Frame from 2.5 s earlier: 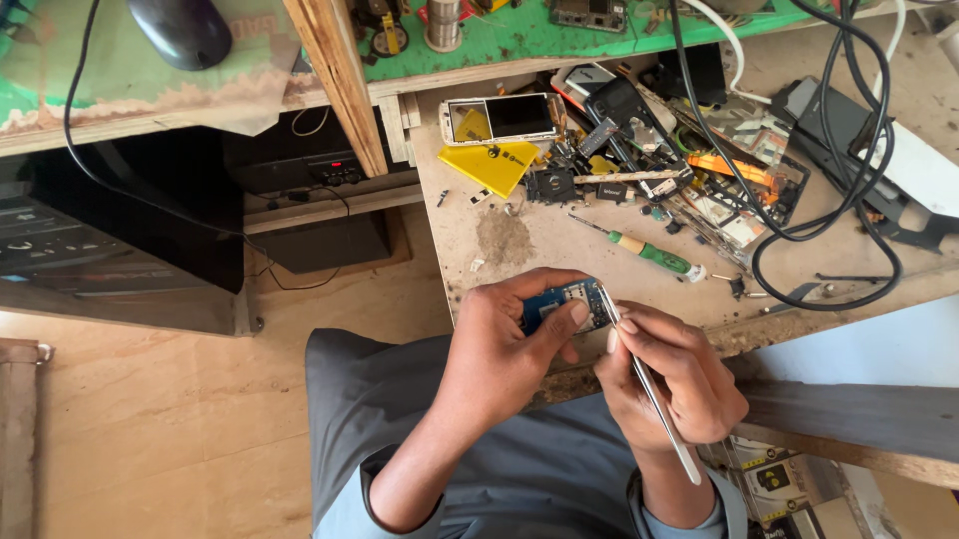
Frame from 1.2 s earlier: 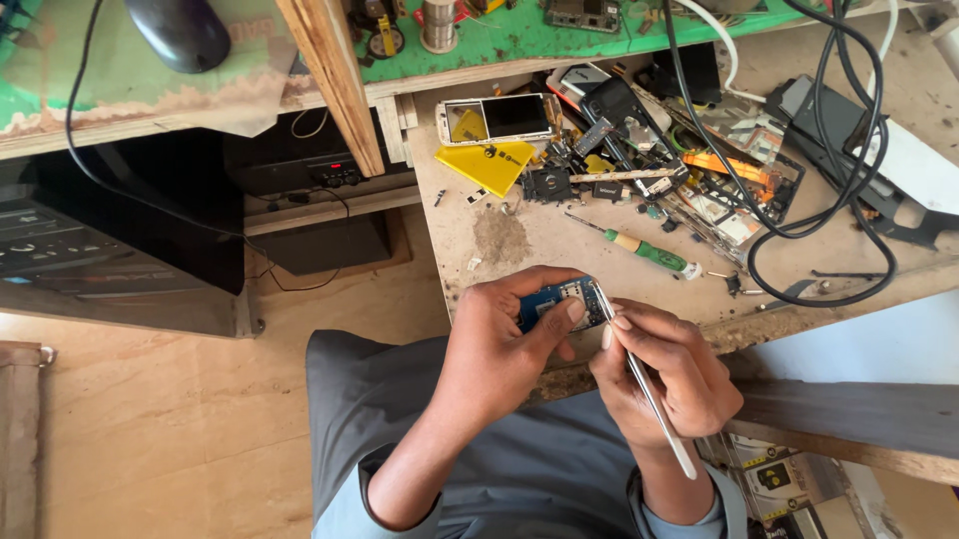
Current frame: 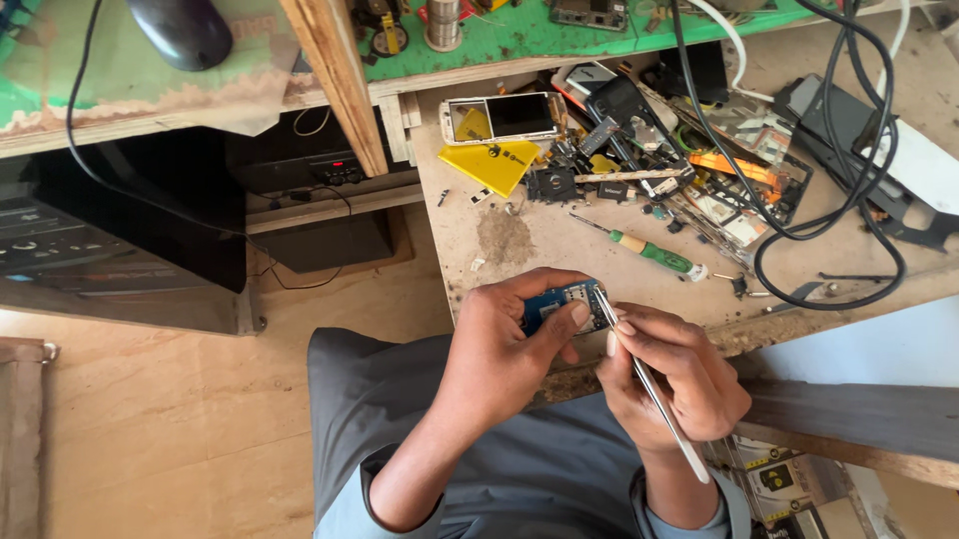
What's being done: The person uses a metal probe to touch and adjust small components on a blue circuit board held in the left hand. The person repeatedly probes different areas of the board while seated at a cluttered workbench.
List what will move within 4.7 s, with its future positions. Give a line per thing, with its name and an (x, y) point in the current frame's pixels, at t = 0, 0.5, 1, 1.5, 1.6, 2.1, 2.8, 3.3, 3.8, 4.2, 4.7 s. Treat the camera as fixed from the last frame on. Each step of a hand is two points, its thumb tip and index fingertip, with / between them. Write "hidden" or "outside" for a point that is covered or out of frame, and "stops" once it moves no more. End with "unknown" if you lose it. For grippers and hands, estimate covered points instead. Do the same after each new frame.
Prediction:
metal tweezers (probe): (652, 386) (653, 386) (651, 385) (649, 379) (650, 384) (649, 386) (650, 384) (649, 388) (649, 389) (648, 388) (674, 378)
right hand: (608, 320)/(628, 326) (610, 320)/(626, 325) (610, 316)/(628, 325) (610, 315)/(628, 318) (609, 317)/(626, 322) (608, 319)/(626, 326) (612, 318)/(628, 323) (609, 318)/(629, 327) (608, 319)/(628, 328) (607, 320)/(627, 329) (648, 357)/(630, 305)

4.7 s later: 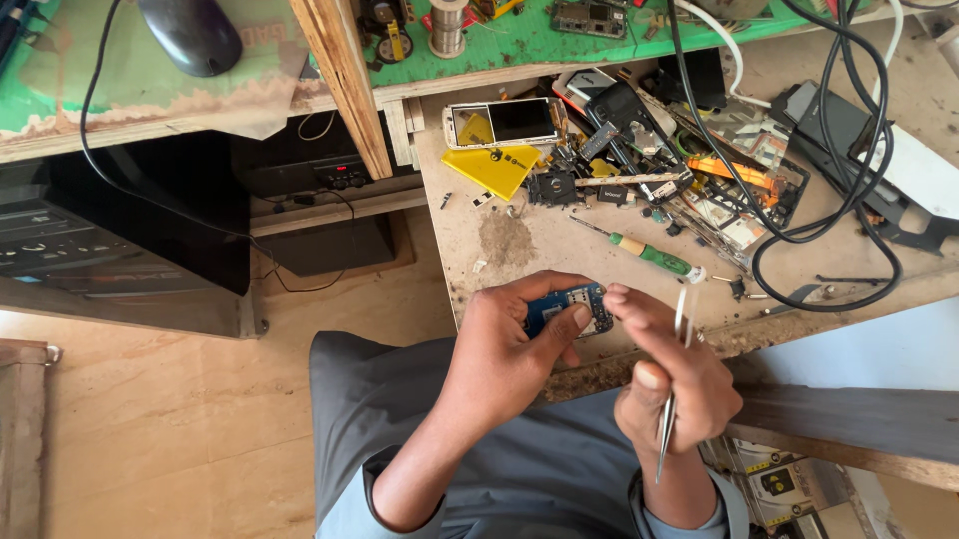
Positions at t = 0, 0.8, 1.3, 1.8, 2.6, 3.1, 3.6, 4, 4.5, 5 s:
metal tweezers (probe): (674, 379) (649, 381) (689, 370) (707, 370) (680, 382) (670, 377) (666, 378) (660, 379) stops
right hand: (649, 359)/(630, 307) (617, 338)/(608, 307) (639, 307)/(657, 306) (688, 339)/(661, 311) (635, 335)/(650, 325) (627, 323)/(636, 314) (623, 324)/(634, 314) (620, 327)/(631, 314) (625, 329)/(633, 314) (625, 317)/(626, 306)

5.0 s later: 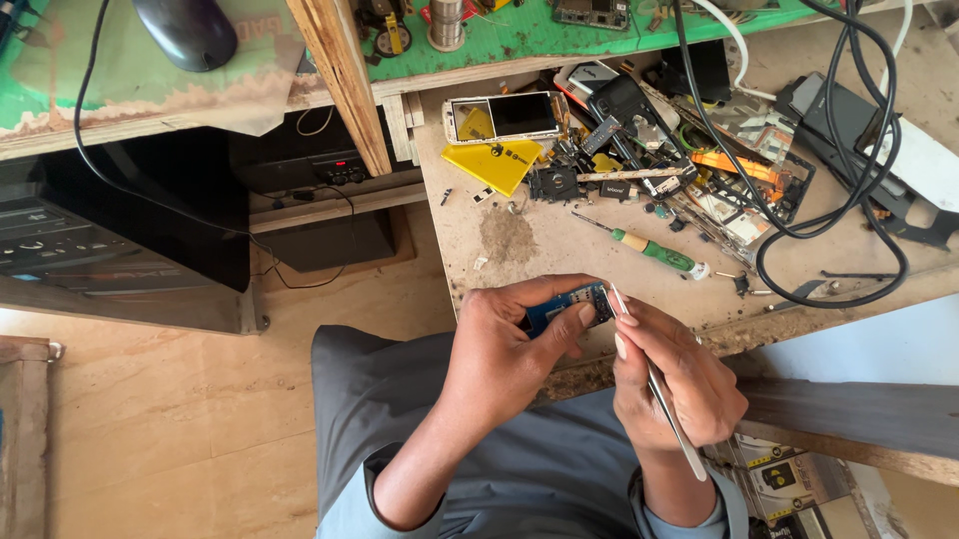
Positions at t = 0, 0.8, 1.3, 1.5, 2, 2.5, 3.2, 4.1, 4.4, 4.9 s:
metal tweezers (probe): (656, 383) (659, 385) (655, 385) (654, 384) (653, 384) (654, 384) (652, 385) (654, 385) (665, 382) (723, 366)
right hand: (626, 320)/(628, 309) (629, 322)/(635, 309) (622, 326)/(628, 313) (623, 324)/(628, 312) (619, 323)/(626, 310) (622, 322)/(628, 310) (621, 324)/(629, 310) (620, 325)/(627, 312) (624, 326)/(636, 312) (663, 310)/(668, 295)

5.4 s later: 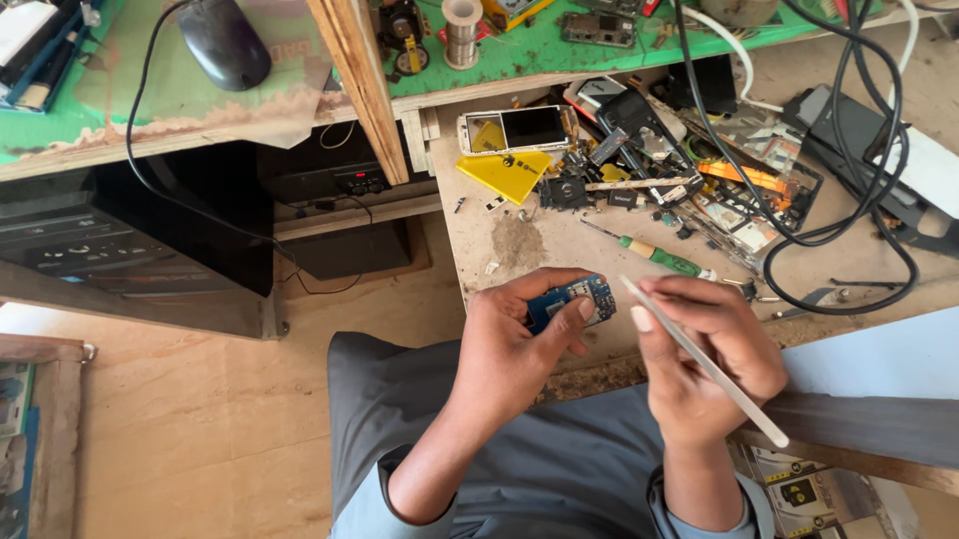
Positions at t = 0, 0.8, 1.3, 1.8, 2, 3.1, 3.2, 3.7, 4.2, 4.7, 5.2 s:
metal tweezers (probe): (704, 361) (694, 368) (685, 376) (682, 376) (679, 376) stops
right hand: (640, 301)/(656, 294) (628, 304)/(642, 295) (624, 302)/(639, 300) (622, 304)/(641, 303) (620, 302)/(640, 305) (619, 304)/(637, 306) (617, 302)/(636, 307) stops

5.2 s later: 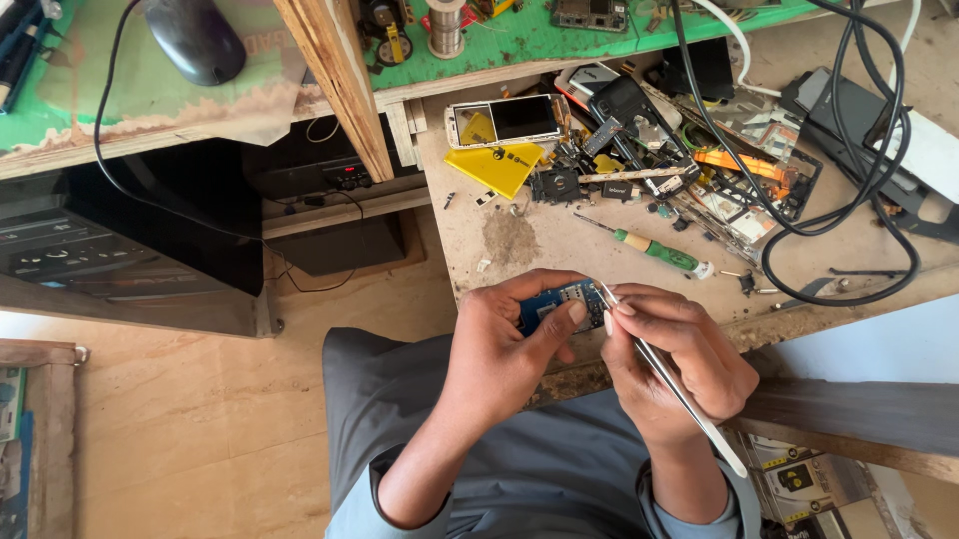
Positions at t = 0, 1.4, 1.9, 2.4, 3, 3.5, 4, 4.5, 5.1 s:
metal tweezers (probe): (673, 380) (671, 383) (666, 393) (656, 393) stops
right hand: (608, 300)/(625, 304) (613, 304)/(631, 308) (607, 314)/(625, 320) (601, 316)/(617, 322) stops

